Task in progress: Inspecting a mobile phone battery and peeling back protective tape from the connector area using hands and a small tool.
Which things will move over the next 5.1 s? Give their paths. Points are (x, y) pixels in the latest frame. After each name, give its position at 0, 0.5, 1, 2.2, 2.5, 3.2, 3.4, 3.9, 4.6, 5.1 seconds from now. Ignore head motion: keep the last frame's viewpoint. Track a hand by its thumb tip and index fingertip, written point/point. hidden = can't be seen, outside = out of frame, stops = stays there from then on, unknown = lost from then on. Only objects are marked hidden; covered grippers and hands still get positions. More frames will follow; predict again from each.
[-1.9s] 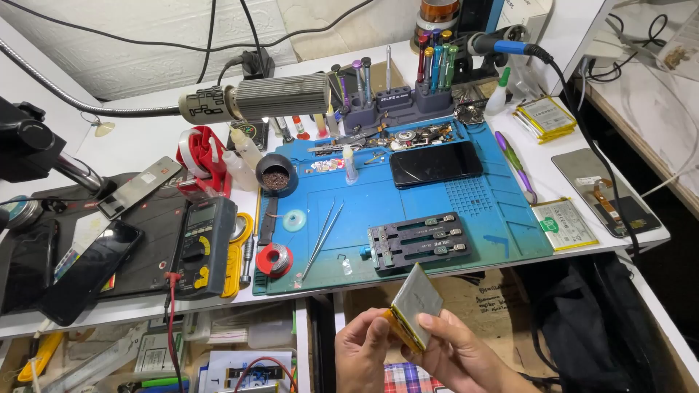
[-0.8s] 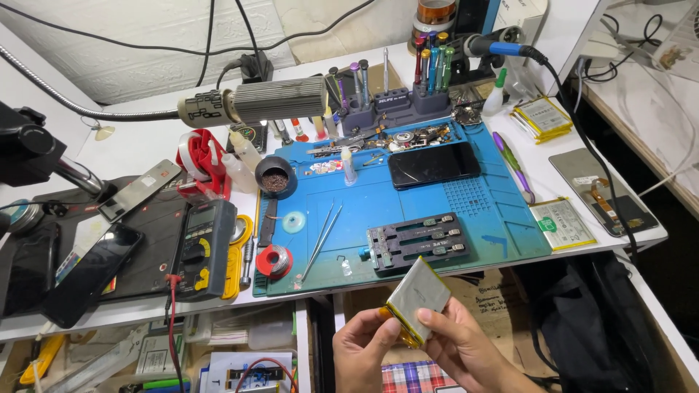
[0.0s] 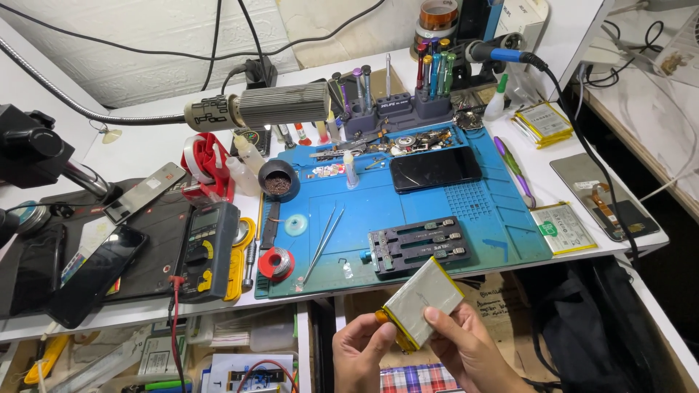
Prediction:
left hand: (392, 324)/(398, 315) (383, 320)/(390, 317) (384, 325)/(396, 323) (396, 323)/(403, 315) (392, 325)/(404, 322) (377, 321)/(390, 325) (379, 320)/(392, 328) (396, 323)/(404, 318) (410, 327)/(413, 322) (413, 334)/(416, 330)

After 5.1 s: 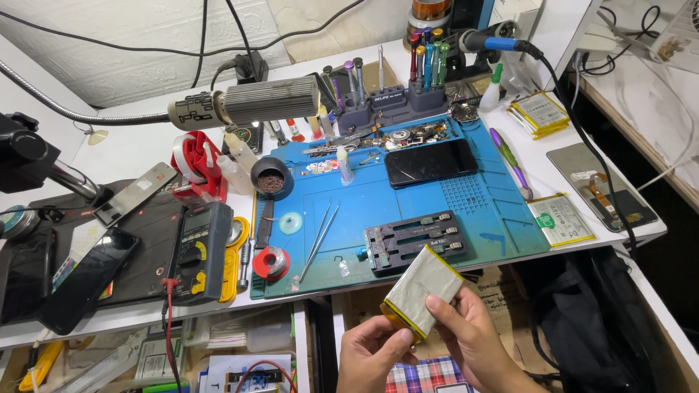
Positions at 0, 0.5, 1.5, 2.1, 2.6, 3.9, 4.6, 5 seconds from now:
silver phone battery with yellow tape: (422, 290) (416, 296) (409, 297) (398, 315) (398, 310) (414, 353) (419, 331) (429, 342)
left hand: (411, 331)/(414, 326) (412, 334)/(417, 317) (394, 326)/(400, 316) (406, 330)/(409, 336) (408, 333)/(406, 336) (393, 351)/(393, 356) (376, 322)/(371, 303) (389, 334)/(380, 317)
right hand: (430, 299)/(426, 283) (424, 299)/(415, 288) (421, 301)/(414, 278) (407, 325)/(404, 327) (412, 333)/(411, 335) (404, 375)/(401, 320) (418, 362)/(401, 300) (448, 303)/(400, 337)

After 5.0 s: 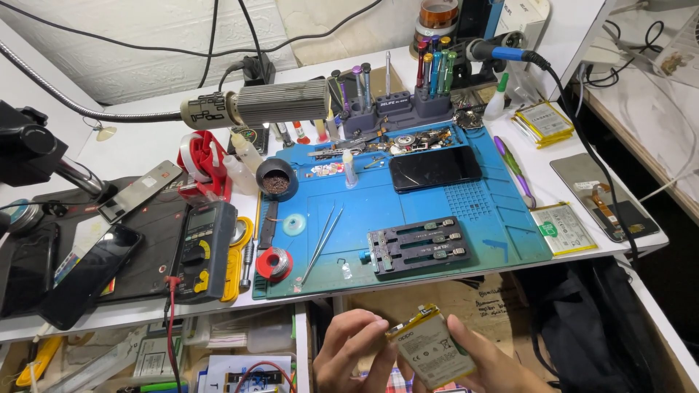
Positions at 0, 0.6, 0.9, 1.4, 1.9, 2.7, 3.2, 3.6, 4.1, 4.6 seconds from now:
silver phone battery with yellow tape: (430, 348) (430, 347) (428, 350) (438, 357) (439, 358) (398, 323) (401, 331) (398, 348) (403, 331) (403, 327)
left hand: (391, 339)/(383, 322) (393, 338)/(389, 329) (401, 344)/(399, 336) (395, 345)/(397, 343) (397, 345)/(402, 352) (390, 340)/(389, 342) (394, 340)/(390, 353) (396, 343)/(389, 361) (393, 341)/(387, 353) (394, 339)/(391, 351)
right hand: (449, 309)/(401, 343) (442, 330)/(402, 361) (438, 336)/(407, 357) (432, 313)/(418, 352) (437, 300)/(410, 359) (402, 339)/(418, 317) (404, 333)/(423, 336) (404, 333)/(402, 340) (409, 326)/(426, 342) (406, 336)/(413, 349)

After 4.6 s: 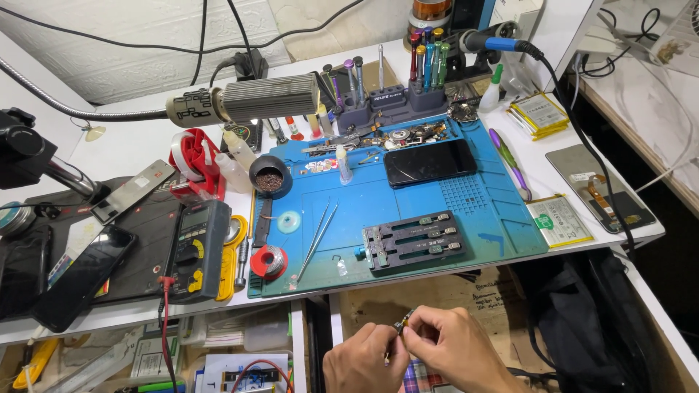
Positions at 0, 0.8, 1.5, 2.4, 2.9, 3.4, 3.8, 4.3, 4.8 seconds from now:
silver phone battery with yellow tape: (402, 323) (401, 320) (405, 318) (407, 308) (407, 310) (407, 328) (408, 337) (405, 325) (401, 324)
left hand: (393, 335)/(390, 347) (392, 334)/(387, 342) (392, 335)/(391, 340) (393, 330)/(394, 333) (393, 332)/(395, 335) (396, 338)/(395, 350) (398, 343)/(395, 354) (392, 337)/(389, 345) (394, 336)/(392, 341)
right hand: (405, 331)/(412, 345) (399, 330)/(422, 341) (405, 327)/(418, 349) (402, 326)/(417, 349) (401, 325)/(414, 348) (406, 332)/(399, 325) (410, 323)/(414, 341) (400, 331)/(416, 328) (402, 327)/(414, 351)

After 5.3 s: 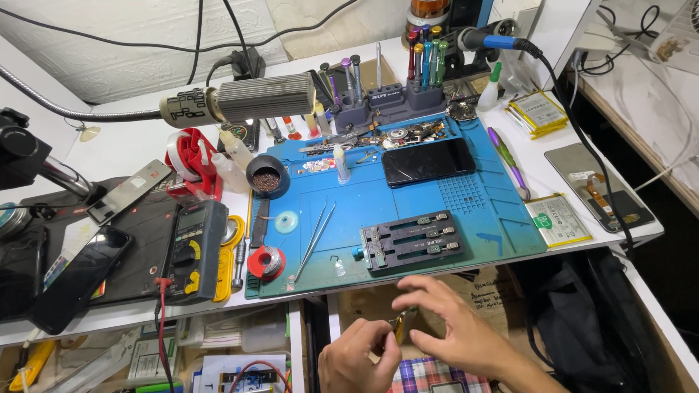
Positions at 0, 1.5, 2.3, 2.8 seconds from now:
silver phone battery with yellow tape: (401, 324) (400, 329) (411, 330) (415, 332)
left hand: (388, 336)/(391, 338) (387, 324)/(390, 330) (389, 323)/(391, 322) (393, 319)/(397, 326)
right hand: (414, 333)/(394, 313) (412, 333)/(406, 335) (406, 336)/(394, 328) (411, 331)/(400, 321)

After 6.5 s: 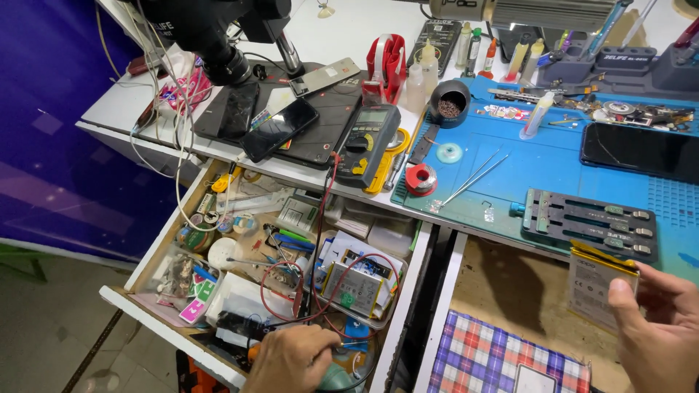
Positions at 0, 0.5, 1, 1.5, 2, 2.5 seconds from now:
silver phone battery with yellow tape: (602, 288) (599, 287) (583, 285) (546, 295) (595, 330) (575, 316)
small thin metal tool: (349, 344) (343, 348) (326, 313) (301, 263) (520, 285) hidden
left hand: (332, 351)/(343, 346) (334, 335)/(323, 329) unknown
right hand: (619, 285)/(637, 269) (617, 282)/(633, 269) (597, 288)/(604, 268) (566, 292)/(563, 274) (619, 295)/(608, 281) (605, 290)/(597, 273)

